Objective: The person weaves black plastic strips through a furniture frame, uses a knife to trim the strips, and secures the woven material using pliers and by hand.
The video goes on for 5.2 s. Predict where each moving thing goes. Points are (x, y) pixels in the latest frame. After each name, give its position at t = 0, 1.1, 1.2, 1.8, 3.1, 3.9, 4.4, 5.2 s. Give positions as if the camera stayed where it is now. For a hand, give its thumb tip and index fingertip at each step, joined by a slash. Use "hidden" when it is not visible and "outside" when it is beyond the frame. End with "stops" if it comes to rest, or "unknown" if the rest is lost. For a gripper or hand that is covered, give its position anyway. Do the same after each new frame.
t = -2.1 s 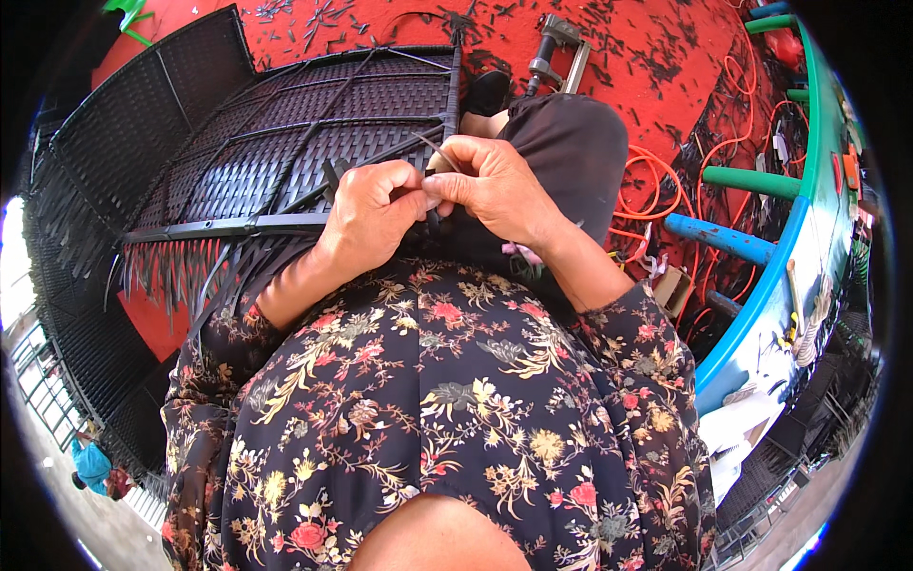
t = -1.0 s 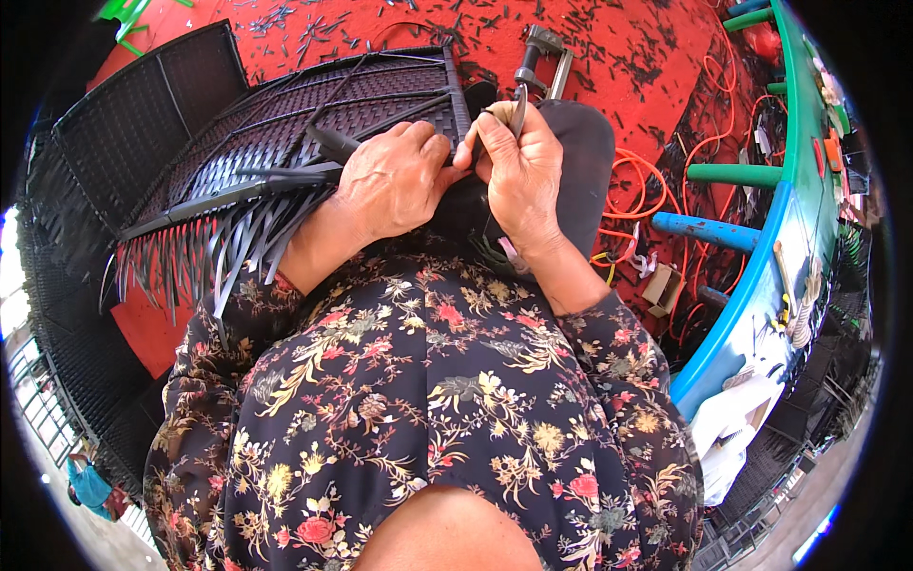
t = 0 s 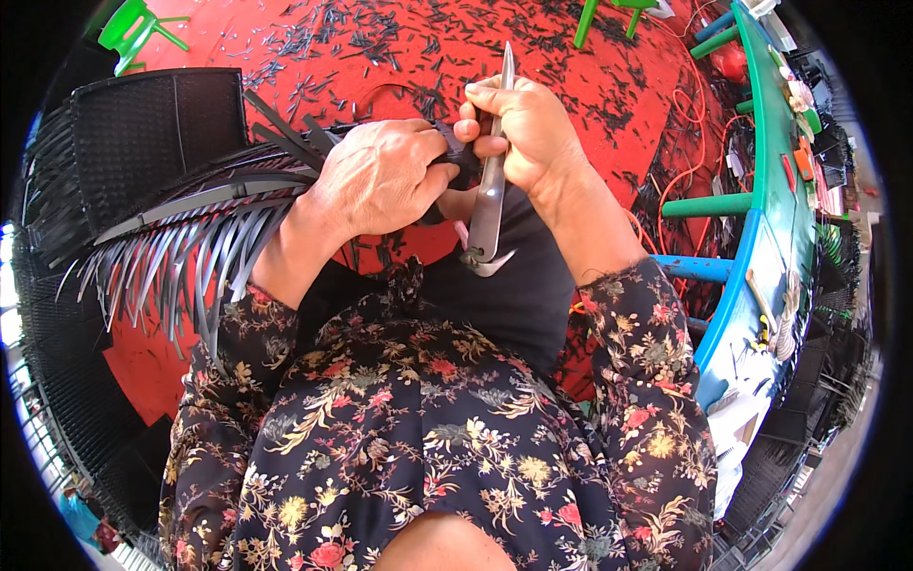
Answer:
black woven wicker chair frame: (242, 160) (181, 74) (179, 76) (178, 60) (174, 47) (175, 47) (175, 51) (199, 69)
metal knife with pink ribbon: (494, 160) (468, 118) (467, 119) (480, 156) (488, 96) (493, 62) (485, 102) (477, 108)
left hand: (446, 170)/(423, 163) (398, 116)/(388, 108) (395, 115)/(385, 110) (386, 105)/(381, 97) (393, 80)/(384, 75) (398, 64)/(409, 52) (390, 93)/(405, 66) (382, 112)/(397, 94)
right hand: (470, 85)/(470, 91) (448, 33)/(435, 41) (446, 33)/(434, 41) (454, 99)/(433, 96) (415, 93)/(426, 88) (443, 40)/(456, 68) (433, 43)/(448, 69) (421, 83)/(443, 101)

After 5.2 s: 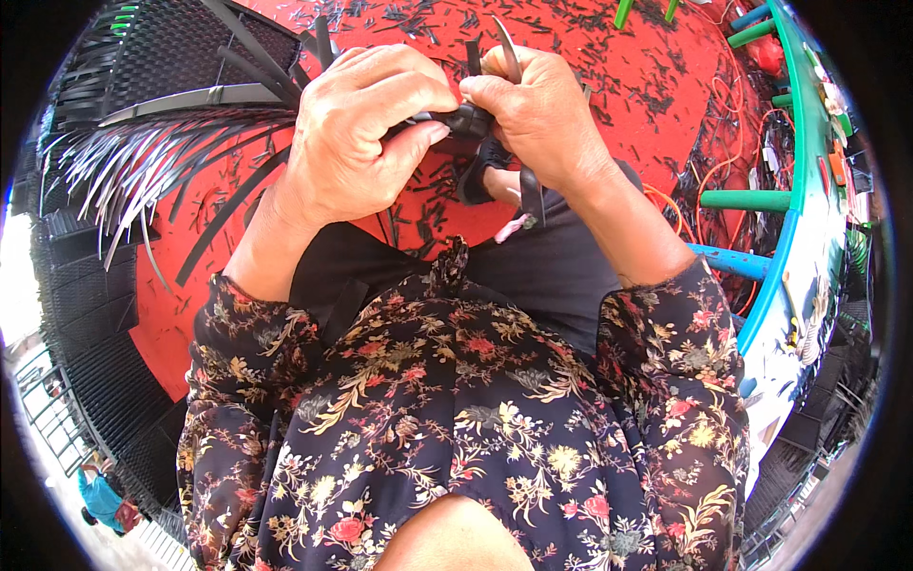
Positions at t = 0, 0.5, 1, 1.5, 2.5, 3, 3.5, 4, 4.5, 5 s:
black woven wicker chair frame: (235, 86) (210, 145) (231, 180) (249, 180) (268, 178) (272, 173) (270, 192) (273, 193) (269, 193) (265, 183)
metal knife with pink ribbon: (519, 114) (450, 160) (402, 199) (470, 216) (489, 209) (448, 201) (457, 223) (461, 230) (440, 234) (437, 243)
left hand: (427, 123)/(441, 109) (389, 178)/(386, 174) (374, 240)/(359, 239) (396, 211)/(381, 213) (408, 209)/(395, 217) (420, 206)/(406, 212) (425, 227)/(414, 233) (428, 248)/(420, 253) (412, 248)/(406, 251) (406, 239)/(397, 241)
right hand: (463, 90)/(485, 106) (403, 162)/(427, 176) (373, 216)/(394, 223) (416, 232)/(428, 179) (422, 239)/(456, 201) (429, 236)/(435, 203) (444, 247)/(442, 219) (446, 261)/(434, 257) (430, 255)/(424, 256) (423, 246)/(421, 244)

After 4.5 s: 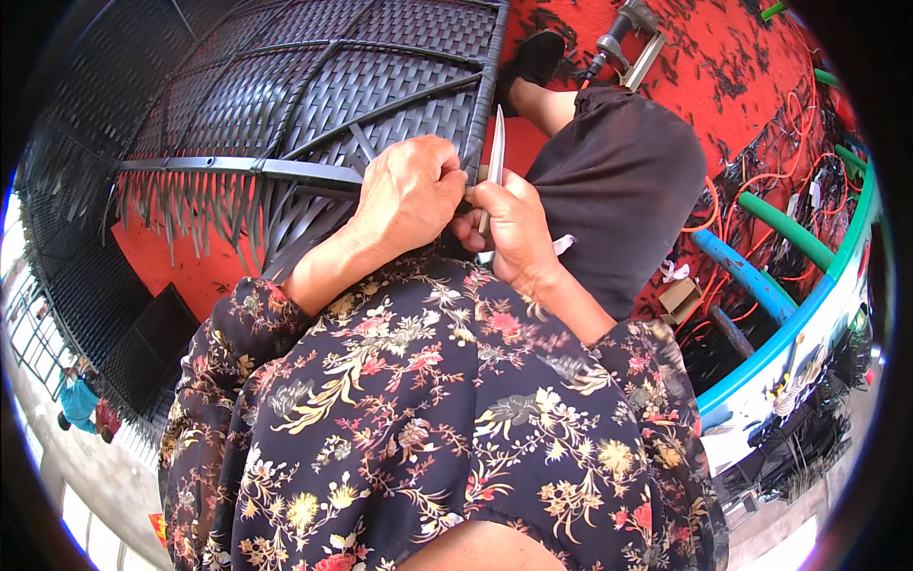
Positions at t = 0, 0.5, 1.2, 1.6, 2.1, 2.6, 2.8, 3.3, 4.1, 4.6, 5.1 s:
black woven wicker chair frame: (278, 86) (273, 75) (260, 78) (267, 73) (270, 64) (322, 47) (329, 20) (363, 14) (342, 22) (355, 28) (355, 28)
metal knife with pink ribbon: (494, 171) (486, 178) (465, 171) (469, 172) (477, 166) (629, 220) (761, 330) (740, 396) stops
left hand: (453, 175)/(444, 175) (450, 166)/(438, 166) (425, 174)/(403, 153) (425, 156)/(425, 148) (435, 157)/(430, 142) (418, 104)/(421, 98) (428, 80)/(431, 74) (415, 60)/(416, 57) (426, 51)/(429, 48) (605, 397)/(678, 243) outside
right hand: (472, 187)/(464, 184) (465, 171)/(462, 167) (440, 173)/(440, 167) (444, 171)/(442, 167) (445, 169)/(446, 164) (605, 202)/(616, 174) (746, 332)/(760, 326) (734, 356)/(751, 356) (651, 328)/(670, 325) (610, 311)/(631, 301) (581, 303)/(597, 286)

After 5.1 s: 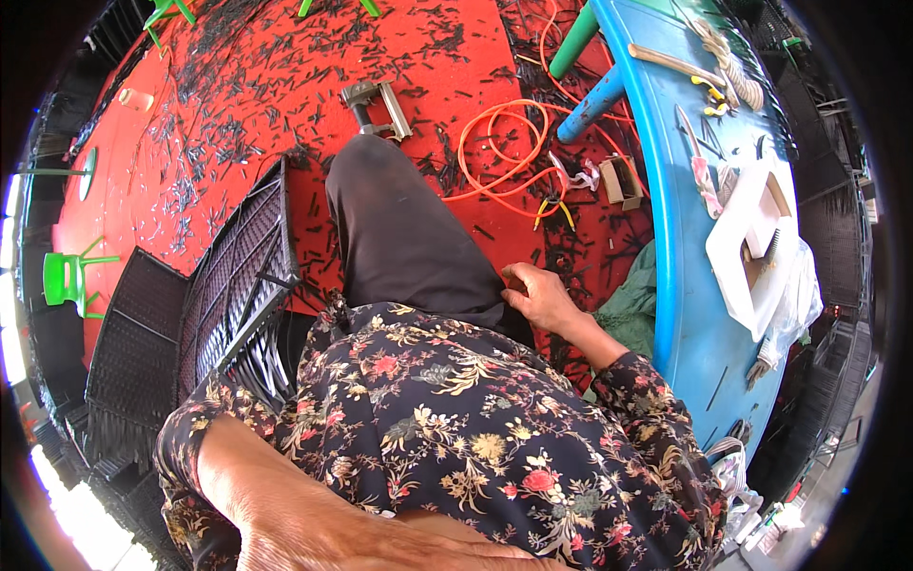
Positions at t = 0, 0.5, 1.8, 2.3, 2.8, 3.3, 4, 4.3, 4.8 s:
black woven wicker chair frame: (207, 307) (207, 307) (216, 310) (191, 331) stops
yellow-handled pliers: (553, 208) (553, 208) (511, 242) (330, 163) (283, 245) (330, 246) (325, 264) (323, 264) (332, 267)
left hand: outside (257, 258)/(258, 227) (260, 358)/(250, 355) (284, 285)/(254, 247) (274, 260)/(267, 249) (292, 286)/(283, 271) (302, 269)/(309, 267) stops
right hand: (507, 294)/(507, 270) (533, 262)/(539, 260) (537, 251)/(537, 250) (419, 221)/(415, 197) (322, 323)/(286, 230) (345, 289)/(345, 232) (350, 295)/(343, 242) (348, 297)/(342, 244) (351, 287)/(353, 253)

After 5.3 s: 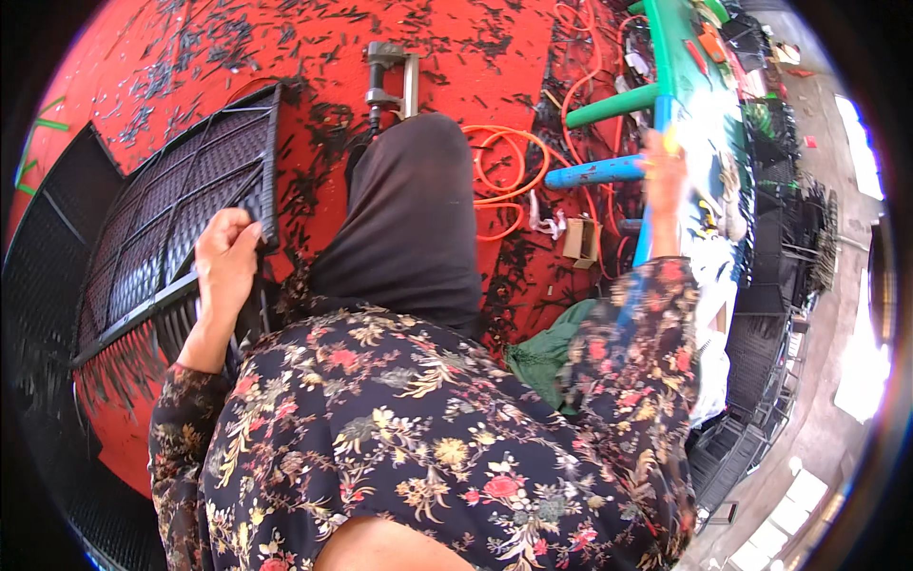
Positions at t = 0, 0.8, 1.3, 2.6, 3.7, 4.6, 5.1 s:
black woven wicker chair frame: (150, 228) (131, 226) (146, 205) (145, 217) (155, 210) stops
left hand: (256, 225)/(254, 225) (268, 228)/(255, 207) (260, 233)/(259, 206) (261, 267)/(258, 270) (254, 268)/(255, 262) (252, 264)/(254, 258) (258, 261)/(261, 259)
right hand: (652, 142)/(656, 138) (619, 126)/(642, 104) (289, 172)/(295, 163) (268, 201)/(276, 188) (253, 218)/(266, 226) (256, 219)/(274, 229) (258, 219)/(274, 227)

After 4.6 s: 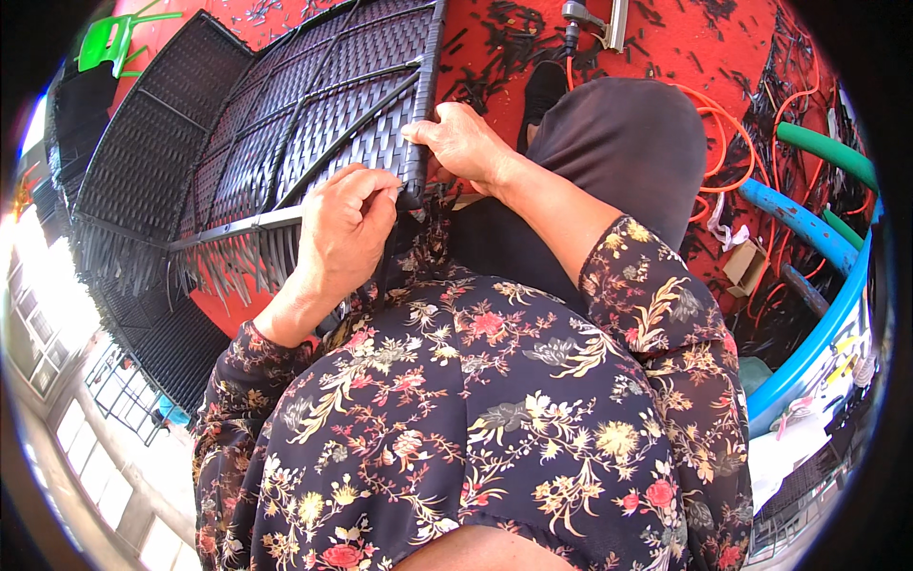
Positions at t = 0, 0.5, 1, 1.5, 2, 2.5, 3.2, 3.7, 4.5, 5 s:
black woven wicker chair frame: (271, 126) (271, 127) (272, 124) (267, 121) (258, 133) (266, 145) (275, 144) (274, 139) stops
left hand: (391, 192)/(394, 186) (398, 191)/(402, 190) (402, 186)/(401, 193) (390, 185)/(384, 180) (426, 200)/(400, 154) (459, 201)/(453, 191) (490, 211)/(492, 205) (495, 211)/(500, 204) (498, 208)/(501, 206) (491, 207)/(490, 202)
right hand: (400, 131)/(422, 141) (403, 132)/(423, 140) (404, 133)/(420, 140) (409, 131)/(425, 139) (450, 167)/(461, 155) (474, 149)/(493, 117) (503, 150)/(510, 119) (505, 152)/(515, 130) (504, 136)/(515, 106) (500, 137)/(504, 79)

